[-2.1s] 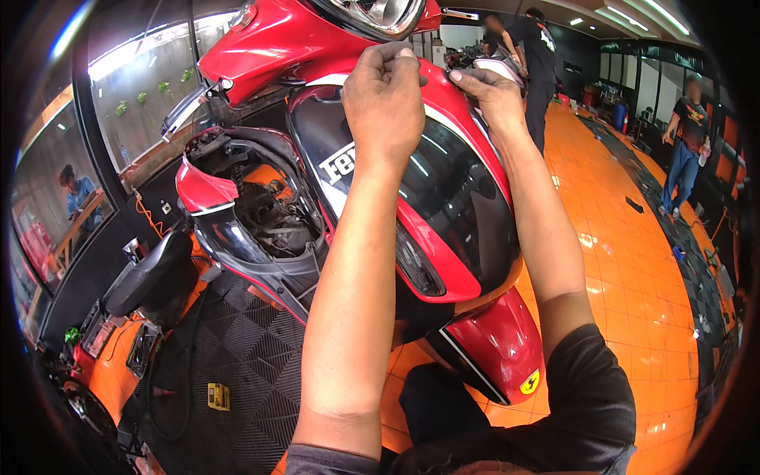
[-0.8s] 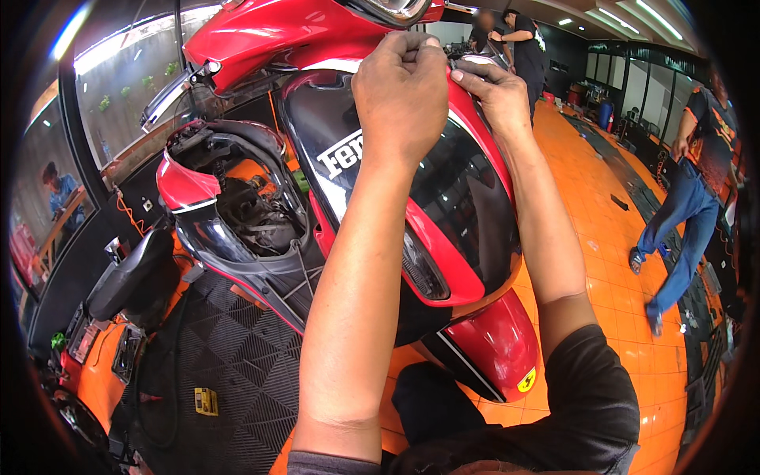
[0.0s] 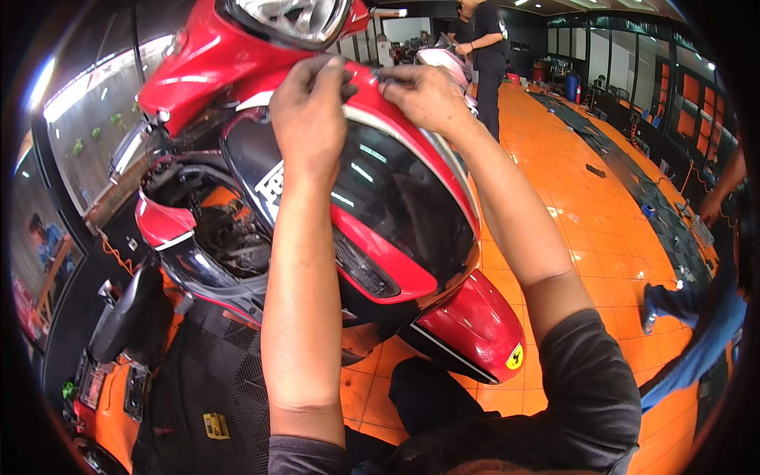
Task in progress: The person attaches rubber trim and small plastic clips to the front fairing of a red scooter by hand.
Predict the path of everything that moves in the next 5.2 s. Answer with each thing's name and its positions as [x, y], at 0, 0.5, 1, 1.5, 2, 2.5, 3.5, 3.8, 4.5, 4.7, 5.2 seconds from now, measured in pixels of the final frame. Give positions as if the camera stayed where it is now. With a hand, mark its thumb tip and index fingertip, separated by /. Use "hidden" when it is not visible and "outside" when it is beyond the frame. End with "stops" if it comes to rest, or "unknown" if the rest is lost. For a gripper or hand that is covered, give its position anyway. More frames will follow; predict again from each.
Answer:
small round chrome emblem: [375, 78] [385, 72] [388, 69] [388, 67] [379, 71] [375, 74] [380, 75] [378, 74] [372, 57] stops
left hand: [336, 60]/[341, 60] [324, 76]/[332, 77] [326, 73]/[335, 70] [324, 71]/[335, 68] [346, 85]/[344, 84] [371, 82]/[369, 55] [370, 88]/[368, 63] [354, 65]/[347, 40] [360, 57]/[349, 49] stops
right hand: [385, 89]/[385, 76] [395, 74]/[387, 63] [403, 78]/[396, 69] [408, 83]/[395, 72] [399, 89]/[388, 78] [397, 89]/[392, 69] [389, 91]/[383, 71] [386, 89]/[390, 65] [378, 77]/[380, 64] stops

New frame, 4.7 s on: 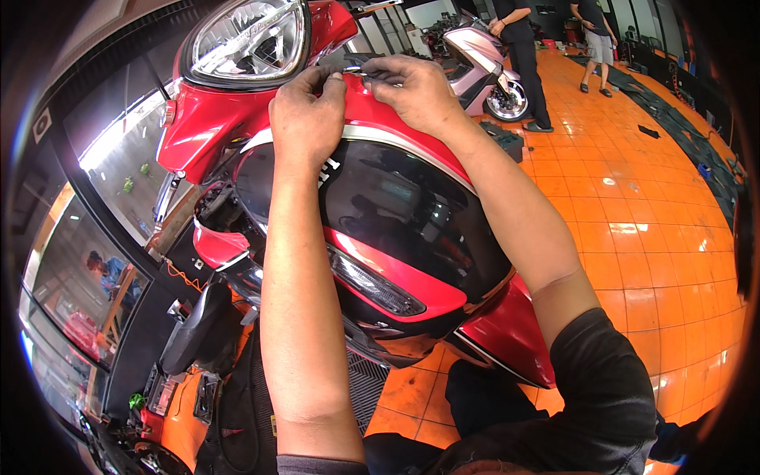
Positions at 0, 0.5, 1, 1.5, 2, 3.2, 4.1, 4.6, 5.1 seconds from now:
small round chrome emblem: [354, 70] [356, 70] [358, 68] [360, 68] [359, 77] [366, 82] stops
left hand: [337, 75]/[331, 71] [336, 76]/[329, 74] [338, 77]/[332, 76] [352, 87]/[342, 83] [349, 79]/[342, 79] [332, 77]/[336, 74] [317, 75]/[314, 77] [324, 73]/[323, 77] [331, 74]/[327, 76]
right hand: [369, 87]/[366, 69] [368, 88]/[368, 71] [371, 81]/[371, 67] [371, 76]/[372, 71] [373, 81]/[376, 72] [377, 81]/[375, 75] [393, 88]/[394, 71] [379, 85]/[381, 76] [383, 86]/[377, 74]

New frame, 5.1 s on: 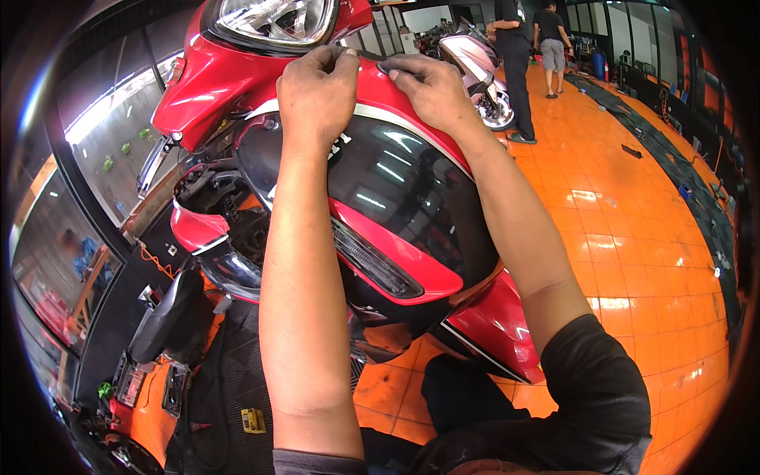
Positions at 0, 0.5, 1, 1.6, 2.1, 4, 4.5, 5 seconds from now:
small round chrome emblem: [382, 68] [386, 70] [379, 69] [382, 70] [367, 57] [418, 73] [421, 73] [392, 63]
left hand: [352, 53]/[343, 56] [378, 94]/[375, 64] [371, 92]/[371, 64] [352, 65]/[335, 46] [354, 60]/[347, 52] [373, 70]/[374, 63] [372, 69]/[371, 63] [370, 75]/[365, 72]
right hand: [395, 74]/[388, 63] [398, 81]/[392, 60] [391, 80]/[383, 74] [377, 84]/[385, 58] [379, 71]/[383, 62] [426, 69]/[421, 59] [425, 73]/[423, 59] [398, 59]/[397, 46]

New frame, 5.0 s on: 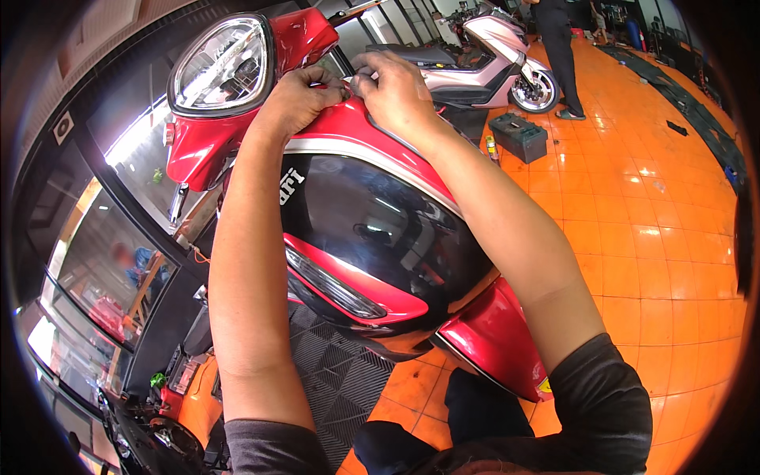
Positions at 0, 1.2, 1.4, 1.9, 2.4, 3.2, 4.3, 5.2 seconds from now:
small round chrome emblem: [357, 81] [390, 84] [357, 82] [347, 79] [345, 79] [341, 77] [347, 82] [346, 82]
left hand: [340, 97]/[337, 93] [336, 75]/[337, 77] [336, 75]/[338, 81] [342, 76]/[338, 81] [340, 77]/[337, 82] [336, 78]/[333, 88] [327, 75]/[328, 60] [328, 74]/[329, 68]
right hand: [361, 75]/[359, 61] [390, 75]/[387, 73] [360, 84]/[360, 73] [351, 86]/[350, 72] [350, 83]/[350, 72] [347, 84]/[350, 70] [355, 86]/[353, 72] [354, 81]/[347, 76]

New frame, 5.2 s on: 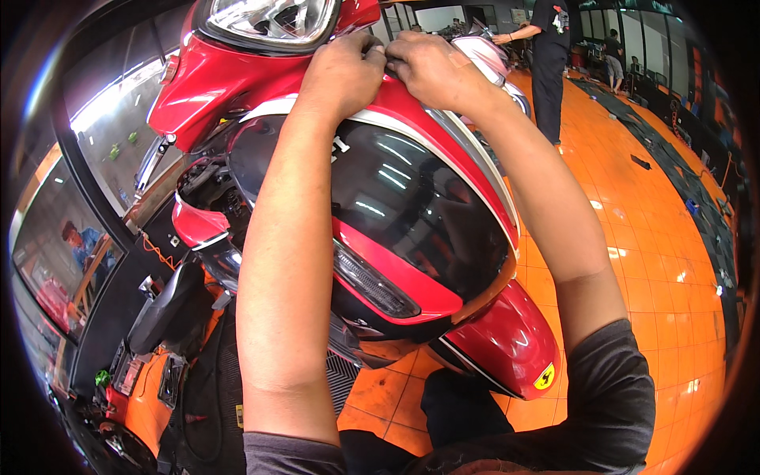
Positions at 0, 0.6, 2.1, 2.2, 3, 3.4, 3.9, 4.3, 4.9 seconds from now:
small round chrome emblem: [388, 62] [387, 62] hidden hidden [413, 70] [415, 75] [410, 64] [405, 55] [389, 62]
left hand: [379, 47]/[372, 43] [382, 59]/[369, 55] [404, 79]/[394, 87] [416, 86]/[408, 94] [415, 70]/[406, 81] [415, 83]/[399, 86] [413, 43]/[414, 60] [400, 43]/[405, 59] [365, 37]/[370, 34]
right hand: [399, 63]/[388, 56] [397, 67]/[392, 57] [433, 59]/[431, 57] [437, 60]/[434, 60] [425, 84]/[422, 69] [422, 85]/[426, 71] [454, 65]/[461, 44] [409, 68]/[412, 53] [400, 63]/[403, 57]

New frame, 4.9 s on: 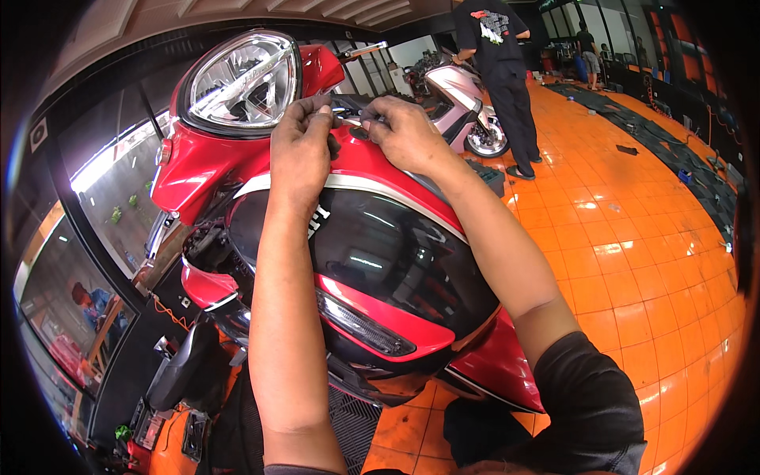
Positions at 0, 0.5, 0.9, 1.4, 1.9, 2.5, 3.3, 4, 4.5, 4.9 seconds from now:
small round chrome emblem: [356, 122] [360, 123] [359, 123] [358, 121] [360, 120] [357, 120] [354, 123] [350, 124] [350, 124] [340, 120]
left hand: [327, 108]/[332, 102] [330, 108]/[337, 103] [332, 107]/[337, 106] [335, 108]/[337, 108] [337, 108]/[342, 111] [338, 109]/[341, 113] [356, 140]/[345, 121] [342, 126]/[330, 116] [338, 116]/[335, 119] [338, 116]/[336, 120]
right hand: [365, 122]/[368, 115] [367, 121]/[373, 120] [366, 121]/[373, 119] [367, 122]/[373, 122] [368, 123]/[374, 121] [364, 123]/[371, 118] [358, 127]/[361, 123] [361, 124]/[359, 118] [356, 128]/[352, 106] [352, 130]/[347, 109]

